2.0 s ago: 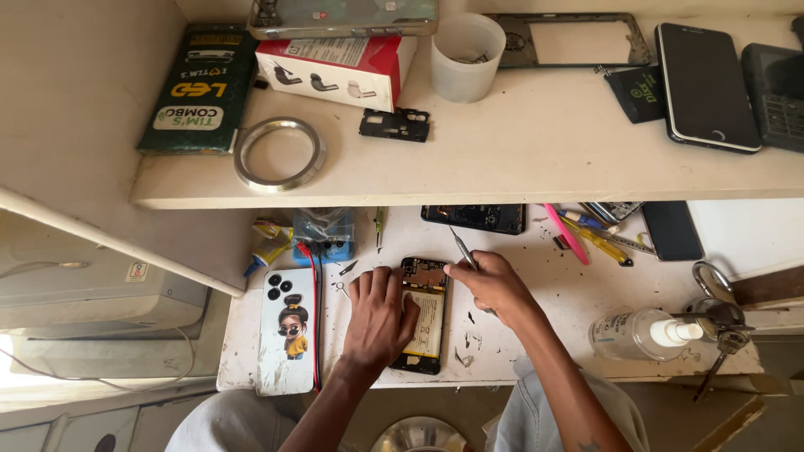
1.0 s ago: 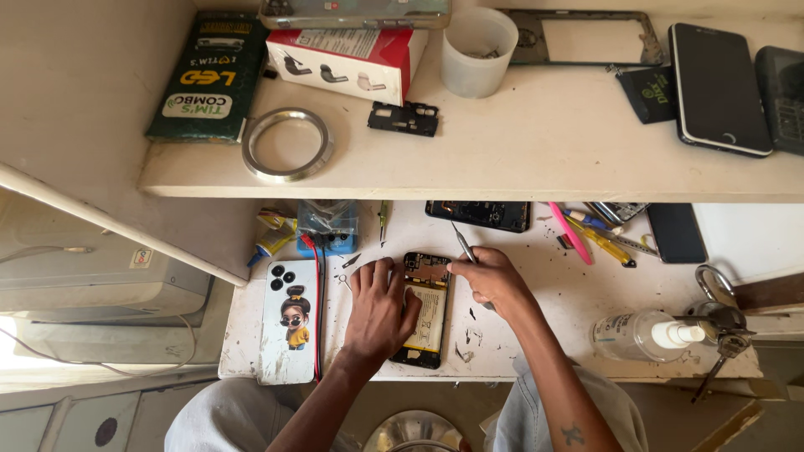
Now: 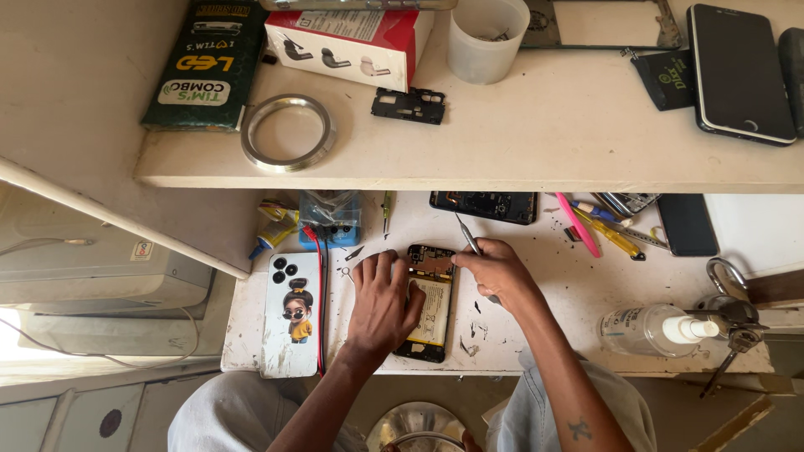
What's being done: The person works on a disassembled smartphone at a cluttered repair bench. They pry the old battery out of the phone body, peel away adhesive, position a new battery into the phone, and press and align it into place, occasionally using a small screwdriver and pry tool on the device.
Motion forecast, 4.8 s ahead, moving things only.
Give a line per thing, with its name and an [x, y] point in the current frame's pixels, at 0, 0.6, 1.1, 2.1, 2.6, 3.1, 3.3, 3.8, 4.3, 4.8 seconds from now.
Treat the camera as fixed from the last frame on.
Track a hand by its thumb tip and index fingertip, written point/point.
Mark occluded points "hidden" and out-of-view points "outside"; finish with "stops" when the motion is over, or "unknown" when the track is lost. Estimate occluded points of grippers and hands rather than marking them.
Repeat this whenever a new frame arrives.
left hand: [416, 287]/[405, 265] [419, 292]/[414, 264] [419, 293]/[422, 262] [412, 291]/[406, 273] [420, 294]/[413, 263] [425, 297]/[421, 269] stops

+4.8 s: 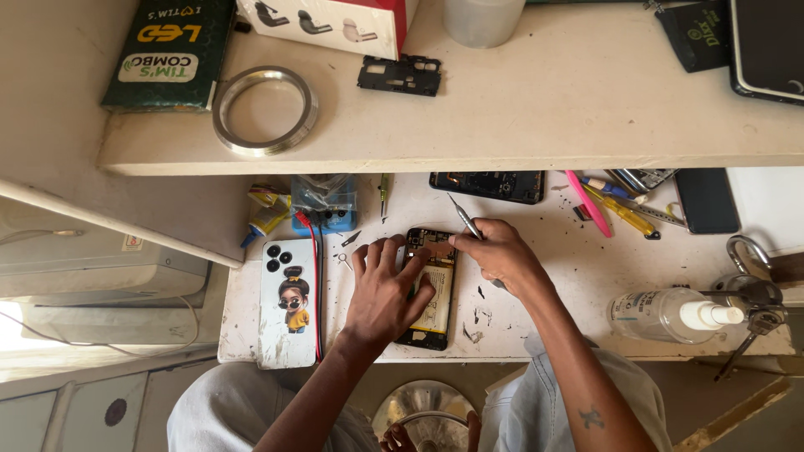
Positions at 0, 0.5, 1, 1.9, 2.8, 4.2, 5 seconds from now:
silver craft knife: [472, 227] [470, 226] [457, 245] [480, 226] stops
right hand: [453, 239]/[464, 249] [452, 239]/[461, 249] [454, 252]/[444, 234] [456, 239]/[477, 242] [458, 236]/[471, 243] stops

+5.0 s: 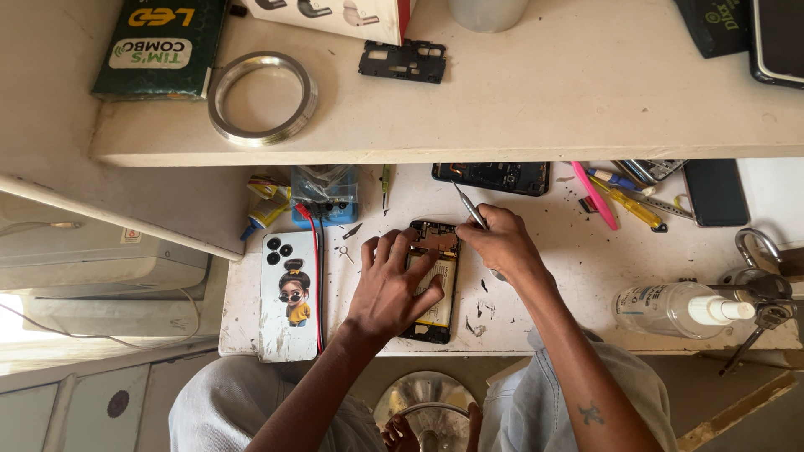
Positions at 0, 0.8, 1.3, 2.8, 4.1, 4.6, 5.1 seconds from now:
black phone panel with orange flex cable: [490, 176] [490, 176] [490, 176] [487, 185] [478, 187] [473, 187] [471, 190]
black phone housing frame: [491, 185] [491, 185] [491, 185] [486, 189] [477, 192] [473, 193] [471, 198]
black plastic motherboard cover: [526, 177] [526, 177] [526, 177] hidden hidden [504, 186] [496, 191]
left hand: [437, 282]/[433, 251] [436, 282]/[430, 251] [439, 284]/[431, 250] [430, 283]/[419, 243] [431, 282]/[420, 249] stops
right hand: [459, 229]/[470, 237] [455, 230]/[467, 236] [491, 229]/[501, 224] [526, 187]/[541, 156] [505, 189]/[514, 166] [491, 199]/[503, 165] [507, 187]/[513, 180]

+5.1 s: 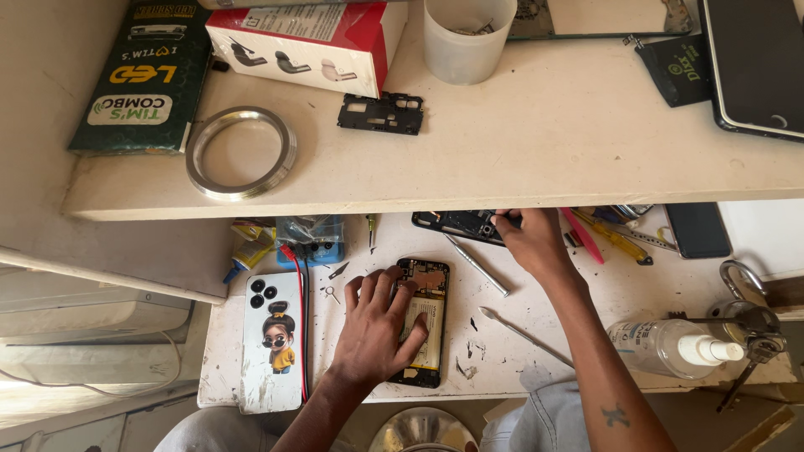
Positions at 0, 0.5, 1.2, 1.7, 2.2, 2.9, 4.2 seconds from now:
black phone panel with orange flex cable: [459, 223] [460, 224] [462, 217] [462, 214] [464, 215] [467, 208] [461, 219]
black phone housing frame: [459, 231] [460, 231] [462, 221] [462, 218] [465, 218] [467, 210] [461, 229]
right hand: [495, 219]/[500, 212] [486, 225]/[504, 212] [512, 232]/[514, 227] [512, 221]/[516, 211] [507, 229]/[512, 205] [511, 213]/[516, 191] [491, 230]/[504, 194]

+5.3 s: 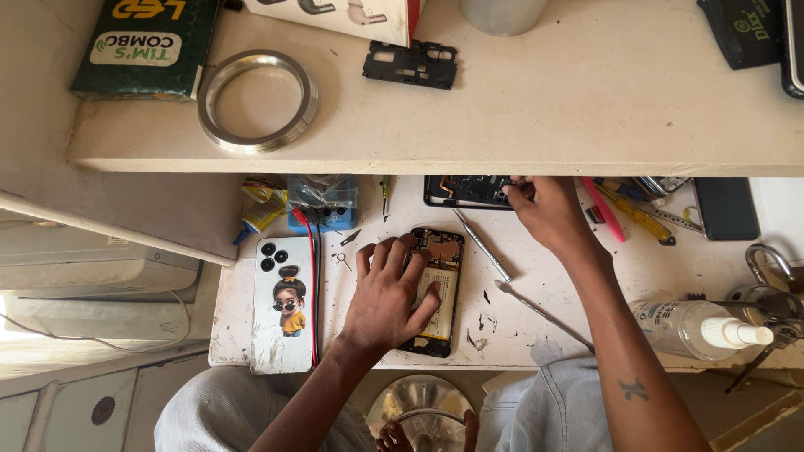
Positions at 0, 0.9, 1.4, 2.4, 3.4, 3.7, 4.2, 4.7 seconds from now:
black plastic motherboard cover: [494, 190] [537, 187] [534, 216] [526, 247] stops
left hand: [437, 286]/[422, 255] [435, 288]/[421, 258] [434, 287]/[420, 257] [426, 280]/[418, 248] [420, 348]/[406, 338] [411, 357]/[407, 335] [420, 364]/[416, 340] [417, 370]/[416, 343]
right hand: [505, 191]/[514, 181] [535, 179]/[536, 168] [564, 220]/[560, 205] [474, 259]/[477, 254] [476, 237]/[480, 234] [500, 204]/[504, 200] [493, 216]/[506, 160] [504, 204]/[535, 167]

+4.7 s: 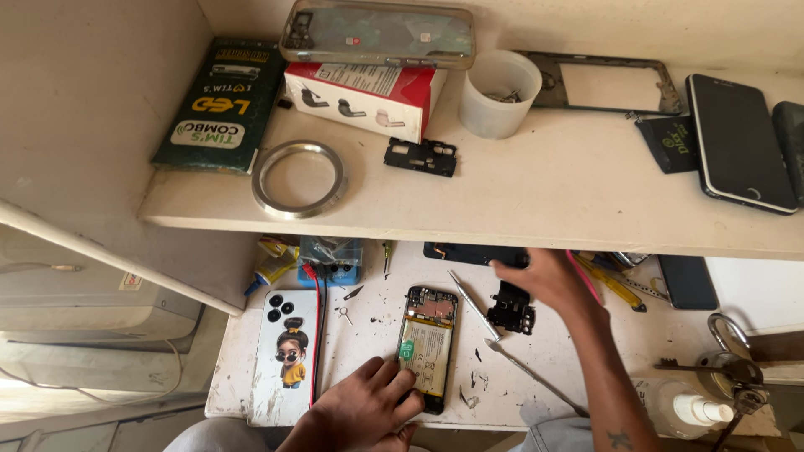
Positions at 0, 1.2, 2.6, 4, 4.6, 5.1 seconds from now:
black phone panel with orange flex cable: [475, 254] [464, 251] [477, 252] [482, 246] [491, 235] [494, 234]
black phone housing frame: [475, 260] [412, 265] hidden hidden [550, 268] [548, 269]
right hand: [493, 268]/[520, 236] [437, 307]/[446, 243] [502, 272]/[513, 233] [512, 264]/[536, 209] [520, 248]/[531, 211] [515, 246]/[534, 214]

